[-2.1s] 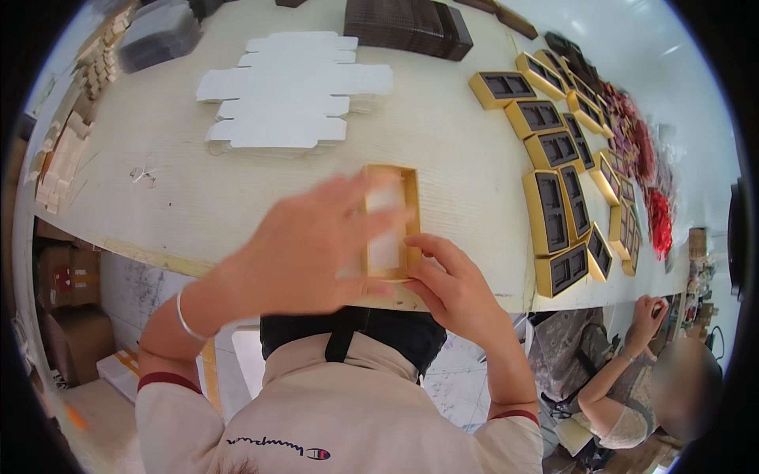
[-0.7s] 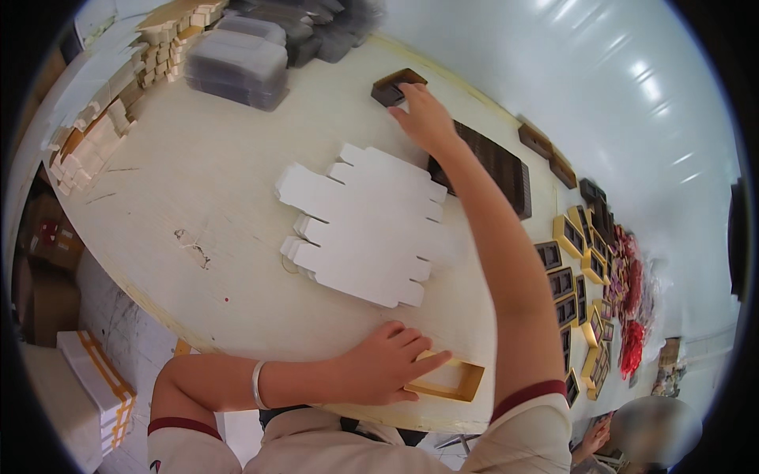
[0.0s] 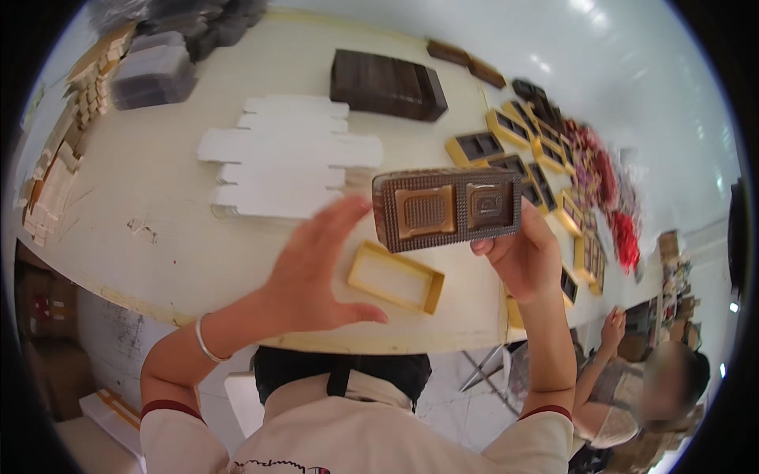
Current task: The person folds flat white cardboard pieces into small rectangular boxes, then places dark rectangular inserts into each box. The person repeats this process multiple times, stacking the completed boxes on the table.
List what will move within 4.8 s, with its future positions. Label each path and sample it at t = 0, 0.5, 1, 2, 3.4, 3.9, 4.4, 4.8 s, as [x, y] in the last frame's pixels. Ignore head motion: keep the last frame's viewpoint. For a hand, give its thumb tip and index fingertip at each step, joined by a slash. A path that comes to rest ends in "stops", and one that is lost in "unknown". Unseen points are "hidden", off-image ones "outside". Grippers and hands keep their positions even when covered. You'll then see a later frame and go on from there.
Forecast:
gold cardboard box: [395, 278] [395, 278] [397, 304] [376, 298] [481, 234] stops
dark brown plastic insert: [447, 209] [414, 282] [406, 289] [385, 294] [487, 233] stops
stack of dark brown inserts: [387, 85] [387, 85] [387, 85] [387, 85] [440, 92] stops
white and gold cardboard box blank: [291, 154] [291, 154] [291, 154] [291, 154] [291, 154] [291, 154] [293, 148] [293, 132]
left hand: [385, 319]/[375, 208] [376, 286]/[403, 238] [371, 304]/[411, 272] [348, 330]/[390, 301] [426, 80]/[447, 61] [395, 68]/[388, 42] [286, 218]/[289, 181] [269, 169]/[276, 155]
right hand: [531, 191]/[487, 188] [432, 313]/[441, 270] [420, 312]/[420, 287] [413, 344]/[416, 303] [412, 138]/[399, 148] unknown

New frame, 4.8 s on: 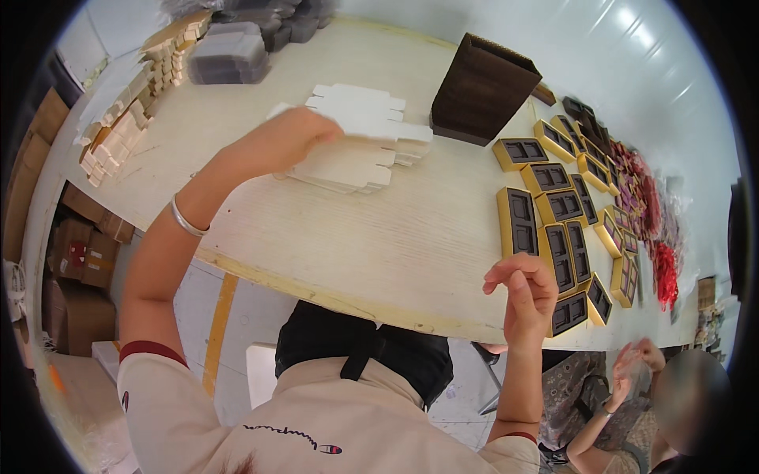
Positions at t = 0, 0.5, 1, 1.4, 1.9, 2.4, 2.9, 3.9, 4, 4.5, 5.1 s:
white and gold cardboard box blank: [352, 116] [318, 86] [396, 268] [403, 265] [394, 281] [397, 280] [402, 278] [395, 273] [389, 270] [391, 271] [400, 273]
left hand: [328, 143]/[335, 133] [303, 102]/[301, 96] [385, 341]/[401, 328] [365, 317]/[375, 295] [366, 329]/[381, 312] [373, 308]/[381, 296] [364, 288]/[375, 249] [393, 250]/[418, 240] [374, 310]/[391, 294] [372, 296]/[381, 270] [365, 272]/[384, 264]
right hand: [513, 276]/[501, 267] [368, 190]/[375, 152] [450, 347]/[457, 311] [435, 315]/[436, 305] [410, 340]/[414, 317] [410, 323]/[412, 310] [386, 331]/[415, 270] [408, 305]/[413, 289] [402, 321]/[413, 300] [413, 297]/[418, 293] [426, 291]/[421, 277]

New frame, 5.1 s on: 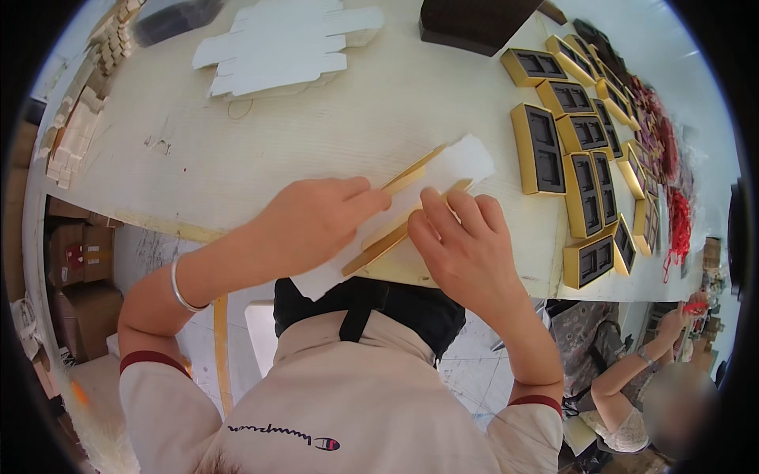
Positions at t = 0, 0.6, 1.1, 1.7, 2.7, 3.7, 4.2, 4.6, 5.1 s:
white and gold cardboard box blank: [397, 213] [413, 212] [407, 207] [403, 203] [417, 192] [429, 185] [426, 187] [448, 204] [402, 212]
left hand: [353, 216]/[375, 203] [354, 305]/[399, 254] [386, 272]/[400, 263] [389, 266]/[395, 263] [413, 237]/[413, 231] [393, 254]/[402, 245] [371, 260]/[387, 249] [372, 252]/[385, 242] [345, 211]/[357, 200]
right hand: [432, 234]/[424, 218] [412, 275]/[434, 267] [418, 274]/[422, 254] [435, 303]/[418, 285] [414, 273]/[417, 248] [421, 262]/[422, 243] [426, 267]/[419, 256] [431, 269]/[427, 253] [469, 261]/[474, 219]

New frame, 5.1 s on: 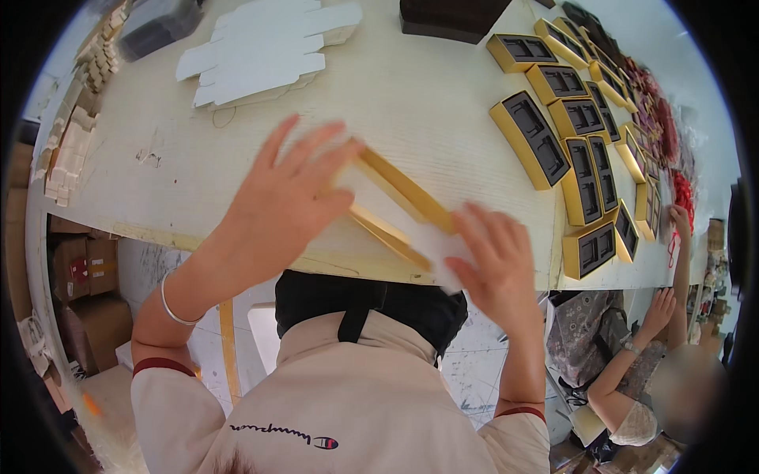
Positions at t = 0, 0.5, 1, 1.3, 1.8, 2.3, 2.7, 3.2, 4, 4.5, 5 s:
white and gold cardboard box blank: [387, 210] [392, 194] [390, 188] [391, 182] [396, 178] [397, 173] [399, 176] [413, 187] [400, 179] [405, 178] [382, 143]
dark brown plastic insert: hidden hidden hidden hidden hidden hidden hidden hidden outside hidden [423, 205]
left hand: [328, 213]/[339, 200] [359, 259]/[366, 246] [388, 241]/[394, 227] [385, 244]/[386, 238] [384, 236]/[390, 211] [379, 238]/[375, 234] [360, 240]/[370, 236] [359, 241]/[375, 235] [341, 254]/[355, 196] [361, 220]/[387, 150] [390, 244]/[408, 86]
right hand: [461, 255]/[462, 212] [434, 246]/[416, 232] [407, 243]/[411, 236] [428, 280]/[408, 257] [409, 243]/[414, 213] [403, 248]/[402, 221] [408, 255]/[406, 244] [444, 149]/[436, 141] outside outside [468, 151]/[441, 152]

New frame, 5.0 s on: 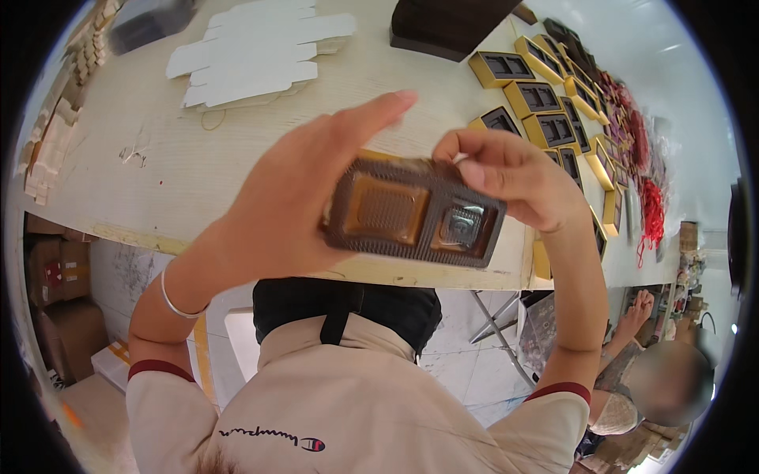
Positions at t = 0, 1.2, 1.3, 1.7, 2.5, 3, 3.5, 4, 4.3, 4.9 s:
stack of dark brown inserts: [451, 27] [451, 27] [451, 27] [451, 27] [451, 27] [451, 27] [451, 27] [450, 5] [456, 4] [456, 4]
white and gold cardboard box blank: [379, 155] hidden hidden [388, 194] [385, 197] [408, 195] [526, 145] stops
dark brown plastic insert: [415, 213] [382, 195] [382, 195] [387, 188] [385, 191] [409, 190] [532, 142] stops
left hand: [380, 249]/[408, 106] [350, 228]/[377, 162] [347, 230]/[376, 164] [350, 223]/[388, 169] [344, 223]/[391, 171] [371, 226]/[407, 151] [257, 108]/[262, 60] [238, 91]/[240, 79] [240, 83]/[236, 87] [243, 73]/[249, 69]
right hand: [458, 167]/[431, 165] [412, 231]/[414, 197] [412, 231]/[410, 201] [421, 223]/[414, 186] [411, 229]/[418, 164] [431, 228]/[435, 180] [535, 151]/[562, 122] outside [404, 77]/[401, 37] [304, 72]/[296, 60]

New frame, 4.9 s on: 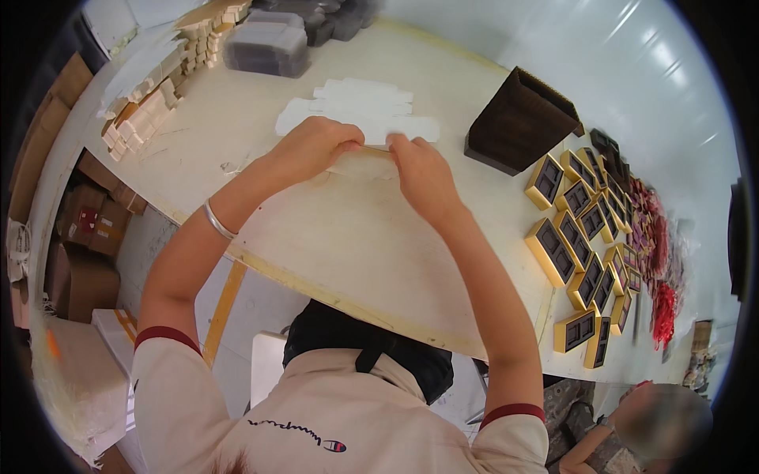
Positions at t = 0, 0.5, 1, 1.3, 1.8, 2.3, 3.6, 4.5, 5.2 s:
white and gold cardboard box blank: [358, 117] [349, 116] [419, 280] [423, 286] [425, 294] [448, 287] [420, 308] [433, 292] [452, 281]
left hand: [352, 147]/[357, 145] [341, 148]/[352, 138] [379, 325]/[406, 317] [395, 320]/[408, 308] [396, 336]/[406, 325] [412, 310]/[416, 289] [426, 285]/[445, 284] [414, 281]/[428, 278] [429, 320]/[436, 306]
right hand: [397, 162]/[393, 149] [386, 150]/[385, 154] [462, 339]/[459, 336] [445, 336]/[452, 322] [428, 346]/[436, 333] [413, 332]/[421, 316] [421, 332]/[428, 331] [428, 337]/[428, 328] [434, 324]/[442, 320]

